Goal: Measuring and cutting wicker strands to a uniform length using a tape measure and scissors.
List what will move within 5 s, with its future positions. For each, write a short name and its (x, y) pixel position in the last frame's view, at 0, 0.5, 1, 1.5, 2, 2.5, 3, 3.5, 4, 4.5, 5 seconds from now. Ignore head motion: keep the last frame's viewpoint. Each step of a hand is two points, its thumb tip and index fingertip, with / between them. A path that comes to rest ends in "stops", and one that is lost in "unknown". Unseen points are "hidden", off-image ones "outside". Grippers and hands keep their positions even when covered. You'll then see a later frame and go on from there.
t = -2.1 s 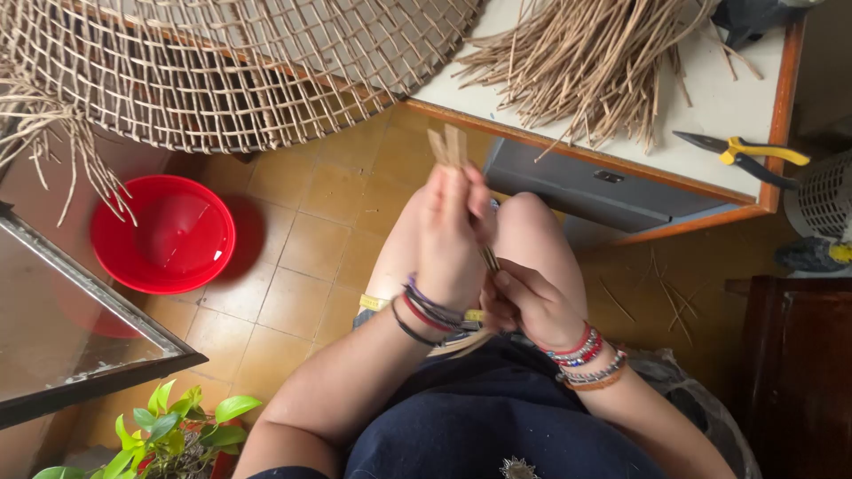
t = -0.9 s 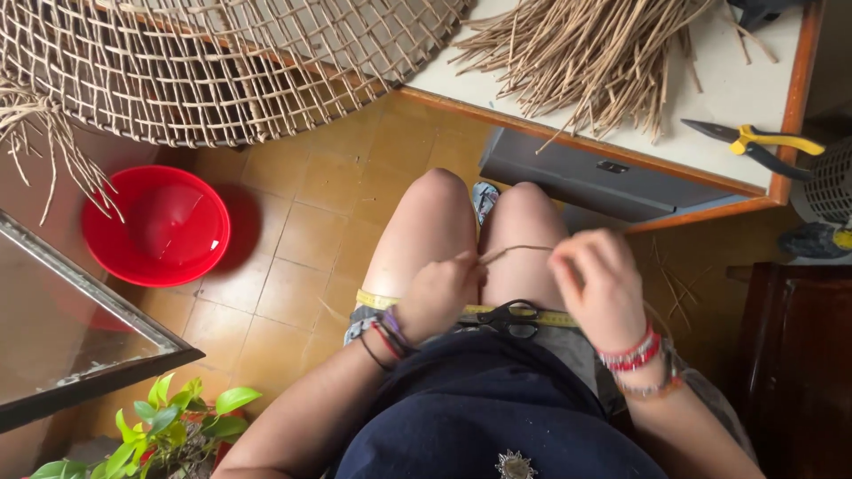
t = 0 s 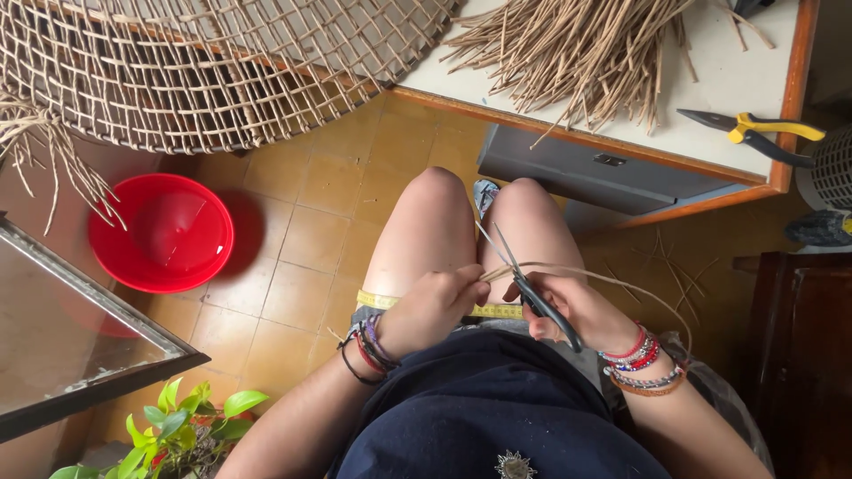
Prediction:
black-handled scissors: (524, 286) (521, 284) (495, 309) (495, 312) (495, 312) (495, 312) (495, 312) (495, 312) (524, 312) (530, 295) (522, 291)
small bunch of cut wicker strands: (469, 283) (480, 288) (443, 254) (459, 215) (483, 211) (410, 218) (439, 280) (467, 262) (445, 248) (478, 288) (490, 298)
long wicker strand: (599, 275) (604, 288) (554, 261) (510, 261) (502, 258) (523, 278) (517, 300) (533, 239) (546, 238) (596, 279) (583, 269)
left hand: (485, 283)/(478, 299) (483, 294)/(481, 325) (451, 253)/(449, 287) (462, 212)/(481, 226) (484, 203)/(507, 219) (285, 127)/(310, 126) (441, 295)/(424, 287) (478, 267)/(468, 269) (448, 254)/(453, 270) (481, 294)/(481, 313) (487, 308)/(489, 333)
right hand: (523, 327)/(516, 304) (513, 327)/(514, 318) (521, 311)/(518, 302) (515, 271)/(511, 285) (486, 269)/(486, 286) (528, 286)/(527, 291) (521, 304)/(526, 315) (529, 280)/(530, 264) (524, 334)/(516, 305) (525, 339)/(525, 319) (520, 333)/(510, 323)

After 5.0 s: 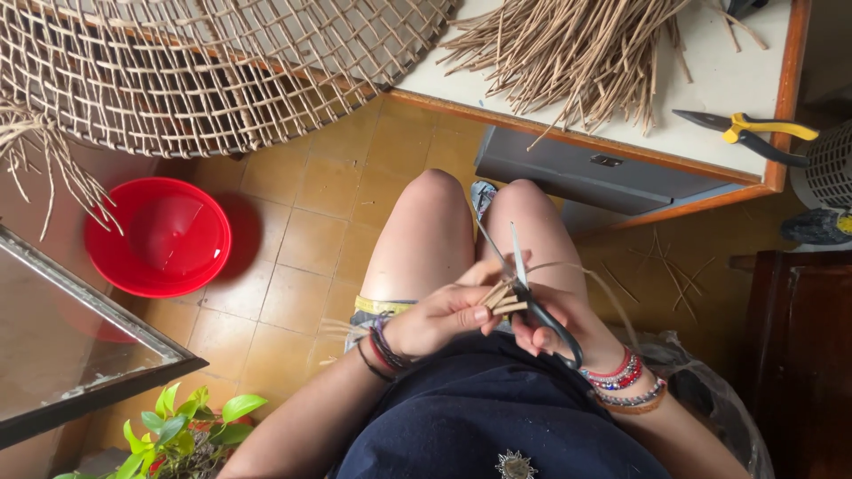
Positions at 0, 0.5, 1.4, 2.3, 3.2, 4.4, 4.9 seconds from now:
black-handled scissors: (524, 294) (490, 311) (491, 268) stops
yellow tape measure: (383, 306) (383, 306) (383, 306) (383, 306) (490, 302) (467, 283) (468, 271)
small bunch of cut wicker strands: (493, 301) (428, 241) (604, 167) hidden hidden hidden hidden
long wicker strand: (586, 271) (520, 260) hidden hidden hidden hidden hidden
left hand: (490, 312)/(492, 336) (470, 277)/(473, 303) (567, 204)/(572, 187) (553, 203)/(554, 196) (459, 304)/(454, 293) (448, 277)/(444, 270) (467, 269)/(465, 264)
right hand: (523, 336)/(513, 326) (509, 337)/(503, 298) (571, 192)/(562, 213) (549, 232)/(541, 237) (531, 289)/(525, 288) (526, 300)/(520, 308) (508, 289)/(505, 295)

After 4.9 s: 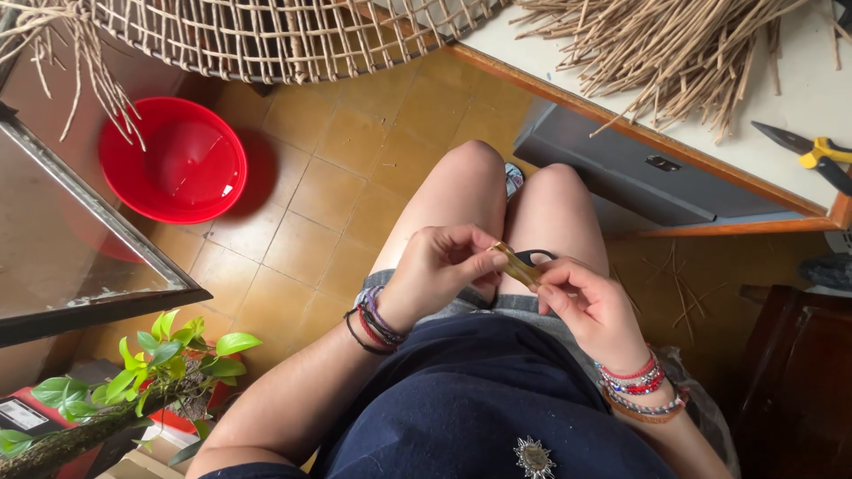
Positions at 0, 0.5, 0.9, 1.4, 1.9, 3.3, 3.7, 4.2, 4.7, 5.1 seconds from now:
black-handled scissors: (524, 258) (524, 258) (524, 258) (524, 258) (524, 258) (561, 294) (562, 290) (549, 294) (514, 296) (514, 296)
yellow tape measure: (516, 266) (494, 255) (494, 274) (540, 305) (527, 307) (504, 303) stops
small bunch of cut wicker strands: hidden hidden hidden hidden hidden hidden hidden (507, 230) (516, 258) (586, 240)
long wicker strand: hidden hidden hidden (365, 251) (351, 251) (609, 222) (651, 279) (612, 246) (594, 247) (625, 230)
left hand: (505, 260)/(503, 254) (379, 186)/(377, 186) (436, 231)/(447, 195) (496, 293)/(483, 295) (475, 294)/(462, 299) (507, 223)/(509, 229) (556, 265)/(556, 286) (512, 240)/(509, 273) (535, 265)/(523, 292) (608, 218)/(600, 254)
right hand: (544, 288)/(538, 294) (602, 321)/(586, 324) (557, 310)/(546, 311) (587, 318)/(572, 308) (567, 323)/(557, 314) (543, 331)/(548, 295) (537, 332)/(549, 315) (529, 336)/(537, 300) (591, 270)/(591, 243) (592, 246)/(570, 272)

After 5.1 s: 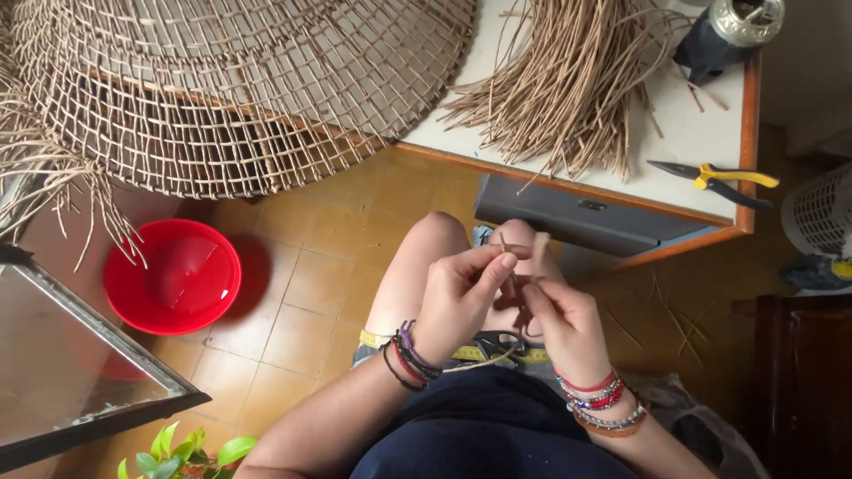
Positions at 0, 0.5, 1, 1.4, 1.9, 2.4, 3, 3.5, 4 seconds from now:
black-handled scissors: (489, 342) (489, 342) (489, 342) (489, 342) (489, 342) (483, 337) (507, 315) (512, 332) (496, 352)
small bunch of cut wicker strands: (507, 273) (509, 274) (461, 269) (484, 308) (479, 300) (427, 289) (456, 313) (447, 294) (460, 287)
long wicker strand: (538, 259) (516, 293) (554, 315) (553, 325) (519, 291) (503, 269) (528, 295) (511, 294) (509, 289)
left hand: (519, 252)/(522, 283) (524, 276)/(513, 290) (391, 222)/(398, 223) (358, 246)/(316, 217) (483, 303)/(477, 312) (436, 288)/(442, 308) (468, 316)/(471, 335) (447, 306)/(457, 321) (460, 294)/(470, 312)
right hand: (518, 278)/(506, 303) (514, 297)/(516, 340) (569, 323)/(562, 339) (558, 330)/(560, 348) (527, 299)/(535, 296) (505, 355)/(493, 326) (504, 355)/(495, 332) (509, 382)/(504, 344) (524, 291)/(514, 293)

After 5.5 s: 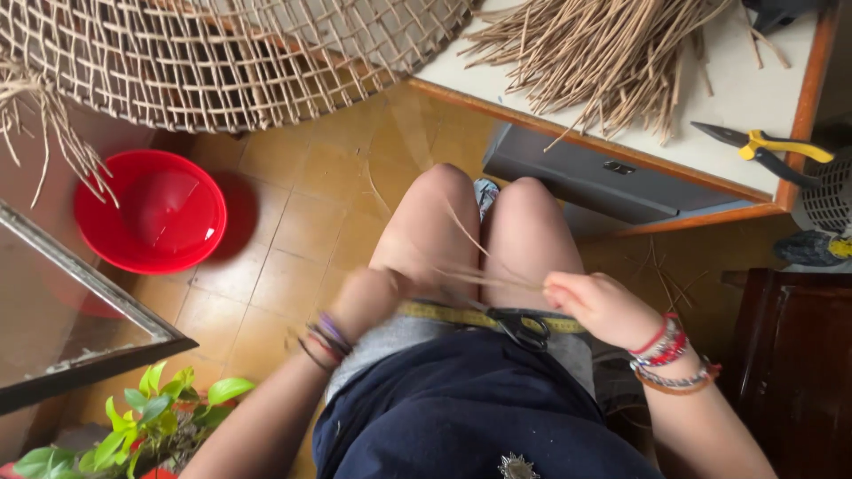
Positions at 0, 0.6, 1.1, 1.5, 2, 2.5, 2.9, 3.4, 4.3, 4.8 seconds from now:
black-handled scissors: (506, 319) (506, 319) (536, 306) (531, 282) (522, 300) (504, 317) stops
small bunch of cut wicker strands: (469, 273) (469, 248) (459, 240) (477, 274) (456, 232) (481, 247) (487, 223) (520, 224) (471, 267) (475, 260)
long wicker strand: (543, 286) (599, 247) (598, 245) (631, 265) (540, 238) (533, 250) (507, 254) (524, 258) (538, 280) (530, 239)
left hand: (414, 269)/(397, 279) (473, 257)/(469, 254) (459, 250)/(455, 258) (492, 283)/(483, 287) (460, 247)/(472, 267) (485, 253)/(498, 280) (490, 221)/(514, 225) (518, 227)/(538, 241) (418, 288)/(418, 287) (492, 261)/(485, 271)
right hand: (557, 291)/(538, 280) (544, 282)/(545, 267) (533, 337)/(525, 309) (521, 317)/(514, 301) (520, 348)/(516, 303) (532, 262)/(535, 253) (506, 268)/(508, 294) (503, 247)/(510, 249) (547, 286)/(532, 285) (550, 239)/(561, 225)

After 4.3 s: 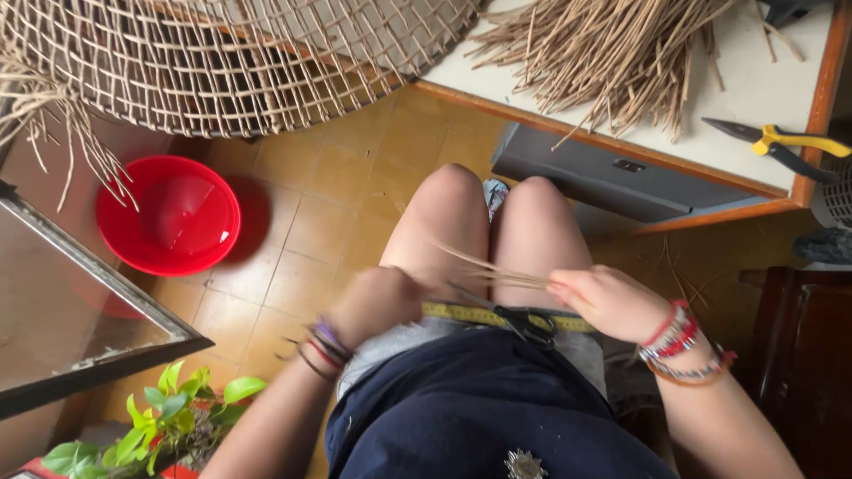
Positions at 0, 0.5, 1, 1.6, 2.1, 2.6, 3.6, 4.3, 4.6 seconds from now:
black-handled scissors: (511, 317) (511, 317) (507, 311) (527, 306) (533, 290) (536, 295) (513, 323) stops
small bunch of cut wicker strands: (482, 271) (485, 264) (449, 237) (453, 237) (491, 284) (502, 292) (477, 230) (508, 217) (477, 208)
long wicker strand: (549, 283) (541, 243) (535, 232) (548, 238) (589, 288) (585, 283) (533, 256) (516, 257) (500, 256)
left hand: (429, 291)/(429, 291) (502, 265)/(496, 275) (455, 239)/(459, 261) (457, 239)/(460, 262) (497, 284)/(488, 311) (506, 303)/(499, 335) (479, 234)/(489, 260) (512, 209)/(537, 227) (457, 157)/(495, 183)
right hand: (558, 289)/(543, 288) (560, 243)/(571, 228) (525, 331)/(516, 292) (532, 336)/(523, 305) (534, 334)/(522, 314) (539, 337)/(523, 321) (554, 275)/(545, 301) (512, 263)/(508, 280) (501, 261)/(499, 284)

